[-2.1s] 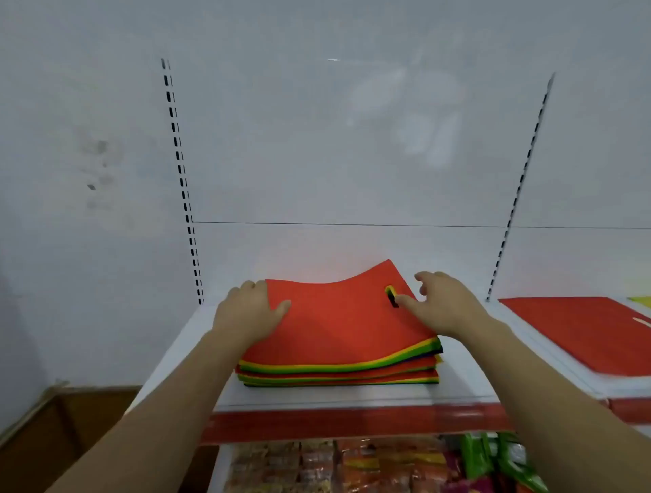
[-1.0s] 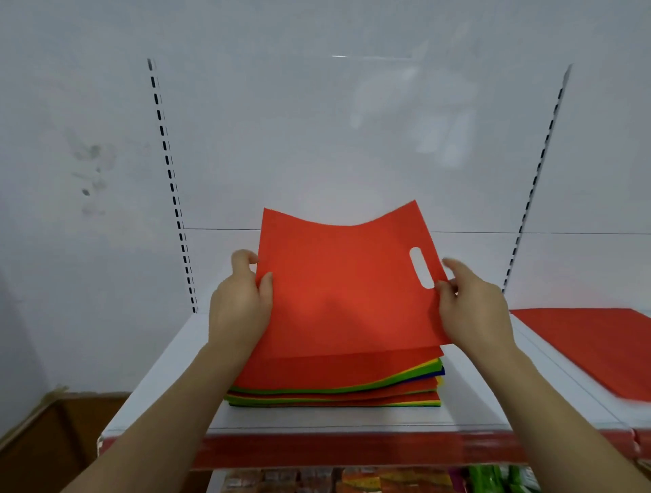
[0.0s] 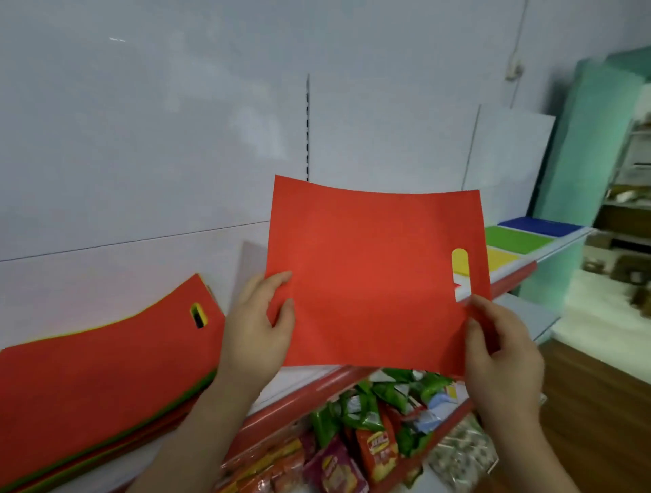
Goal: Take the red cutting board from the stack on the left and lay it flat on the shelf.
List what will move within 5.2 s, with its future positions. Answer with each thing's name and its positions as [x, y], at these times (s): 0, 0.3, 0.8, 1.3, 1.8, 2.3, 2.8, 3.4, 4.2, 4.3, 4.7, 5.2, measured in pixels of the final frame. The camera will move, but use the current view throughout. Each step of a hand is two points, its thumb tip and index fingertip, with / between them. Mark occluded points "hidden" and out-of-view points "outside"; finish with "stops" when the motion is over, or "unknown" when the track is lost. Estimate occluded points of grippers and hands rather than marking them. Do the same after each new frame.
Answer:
red cutting board: [371, 280] [510, 283] [627, 290] [499, 255] [409, 263] [385, 293] [380, 294] [379, 288] stops
left hand: [286, 297]/[292, 270] [429, 296]/[432, 261] [556, 294]/[557, 268] [460, 266]/[454, 247] [394, 276]/[381, 260] [378, 295]/[359, 290] [378, 297]/[367, 307] [379, 289]/[359, 281] [374, 329]/[350, 317] [365, 342]/[338, 328] [267, 446]/[216, 422] [85, 442]/[37, 429]
right hand: [473, 319]/[472, 295] [626, 346]/[634, 312] outside [583, 277]/[580, 259] [475, 259]/[469, 246] [444, 271]/[435, 264] [442, 272]/[435, 271] [442, 267]/[436, 263] [427, 288]/[406, 276] [420, 295]/[402, 278] [375, 358]/[352, 322] [263, 327]/[258, 300]

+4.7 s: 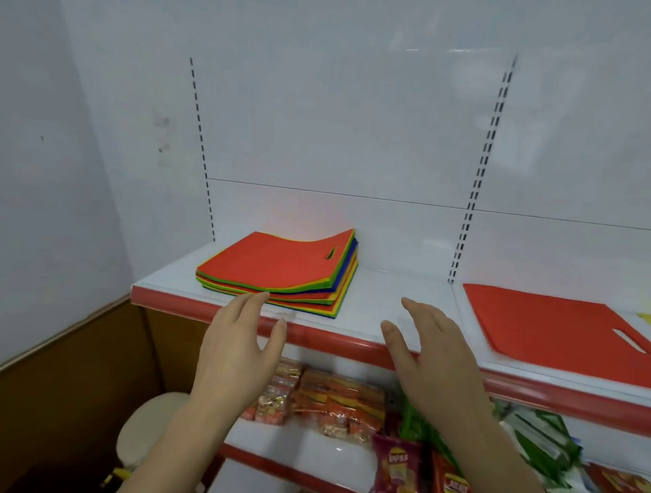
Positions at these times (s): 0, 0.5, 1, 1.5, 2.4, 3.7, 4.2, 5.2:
red cutting board: [277, 260] [277, 260] [277, 260] [292, 268] [297, 225] [442, 261] [607, 316] [538, 326]
left hand: [282, 319]/[269, 289] [234, 270]/[226, 255] [234, 253]/[223, 241] [234, 251]/[226, 253] [214, 217]/[219, 196] [334, 254]/[342, 231] [492, 302]/[500, 274] [504, 309]/[498, 293]
right hand: [387, 326]/[400, 296] [332, 263]/[349, 250] [321, 245]/[341, 236] [333, 261]/[345, 262] [341, 236]/[342, 218] [490, 318]/[514, 295] outside outside

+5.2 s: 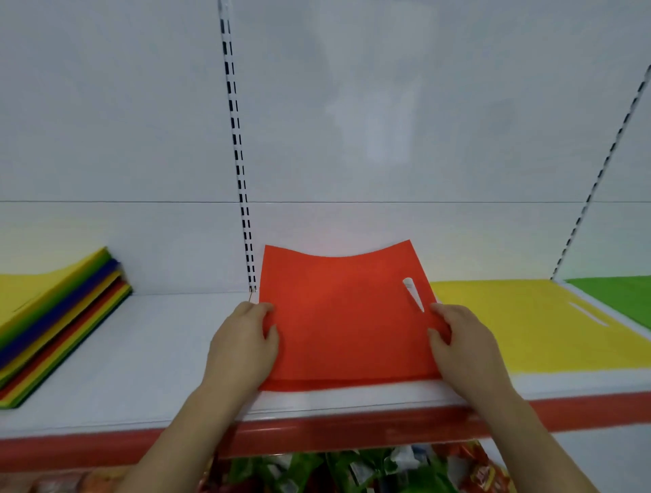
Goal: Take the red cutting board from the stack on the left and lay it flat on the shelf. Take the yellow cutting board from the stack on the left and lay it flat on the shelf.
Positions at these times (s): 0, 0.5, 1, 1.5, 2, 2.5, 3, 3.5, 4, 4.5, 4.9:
red cutting board: [346, 317] [340, 332] [341, 331] [345, 318] stops
yellow cutting board: [31, 290] [31, 290] [31, 290] [31, 290] [31, 290] [31, 290] [31, 290] [31, 290] outside outside outside
left hand: [273, 324]/[272, 303] [273, 342]/[269, 330] [279, 341]/[267, 352] [271, 333]/[259, 325] [211, 371]/[195, 340] outside outside outside outside outside outside
right hand: [433, 331]/[430, 305] [428, 333]/[426, 317] [422, 337]/[428, 338] [427, 324]/[437, 305] [352, 341]/[357, 318] [122, 401]/[165, 351] outside outside/[22, 269] [4, 313]/[44, 297] [11, 308]/[12, 313] outside

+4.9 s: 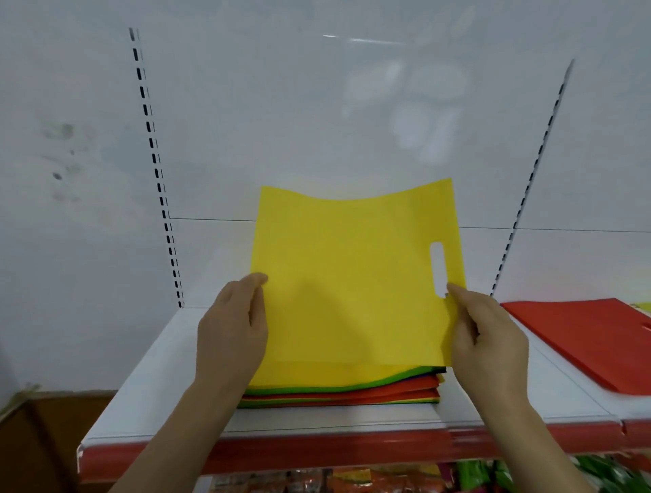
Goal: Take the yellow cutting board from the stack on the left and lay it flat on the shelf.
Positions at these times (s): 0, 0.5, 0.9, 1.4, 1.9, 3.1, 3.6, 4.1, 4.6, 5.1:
yellow cutting board: [354, 280] [470, 286] outside outside outside outside outside outside stops
left hand: [257, 290]/[263, 272] [369, 319]/[367, 280] [524, 345]/[528, 304] outside outside outside outside outside outside outside
right hand: [467, 311]/[453, 284] [575, 366]/[600, 329] outside outside outside outside outside outside outside outside

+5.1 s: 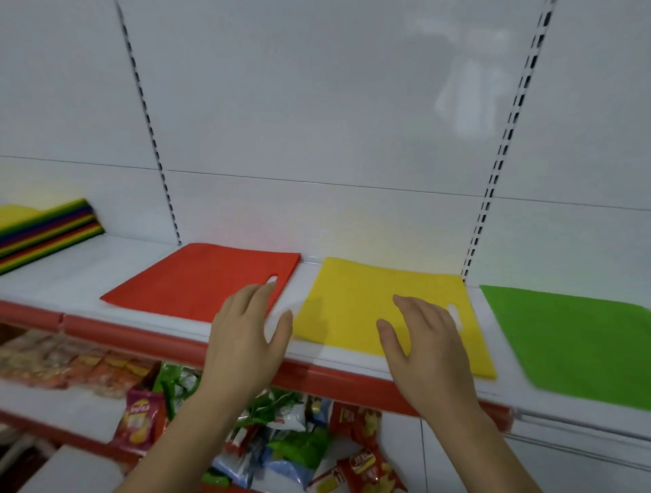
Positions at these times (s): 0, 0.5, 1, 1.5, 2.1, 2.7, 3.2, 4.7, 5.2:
yellow cutting board: [15, 215] [15, 215] [15, 215] [15, 215] [15, 215] [1, 234] outside outside [85, 285]
left hand: [287, 311]/[275, 282] [38, 333]/[25, 297] outside outside outside outside outside outside [21, 282]/[31, 235]
right hand: [384, 320]/[394, 302] [140, 322]/[177, 291] outside/[3, 274] outside/[2, 217] outside/[5, 196] [0, 223]/[23, 224] outside outside outside/[10, 387]

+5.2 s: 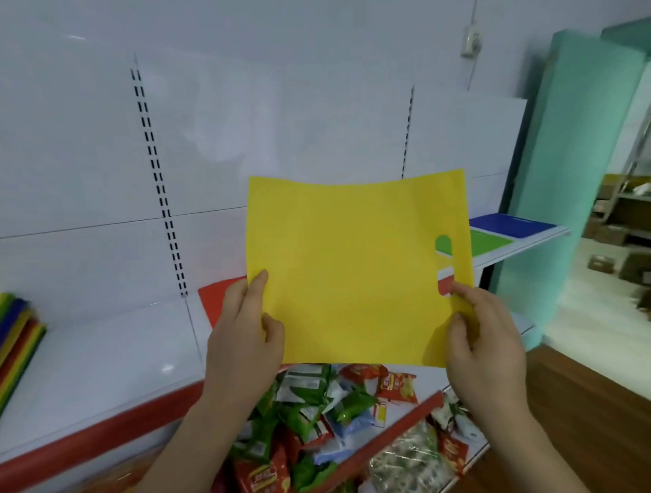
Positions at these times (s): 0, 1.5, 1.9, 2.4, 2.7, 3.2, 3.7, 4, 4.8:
yellow cutting board: [356, 272] [375, 264] [375, 273] [377, 272] [373, 274] [367, 267] [367, 267] [367, 267] hidden
left hand: [267, 314]/[262, 269] [358, 270]/[347, 256] [359, 274]/[349, 268] [366, 292]/[375, 281] [362, 278]/[362, 285] [370, 267]/[352, 260] [315, 325]/[281, 316] [217, 431]/[161, 417] outside
right hand: [458, 314]/[450, 285] [429, 250]/[423, 240] [429, 253]/[423, 249] [429, 251]/[439, 255] [427, 253]/[427, 257] [414, 250]/[403, 243] [369, 282]/[353, 267] [297, 336]/[278, 306] outside/[1, 322]

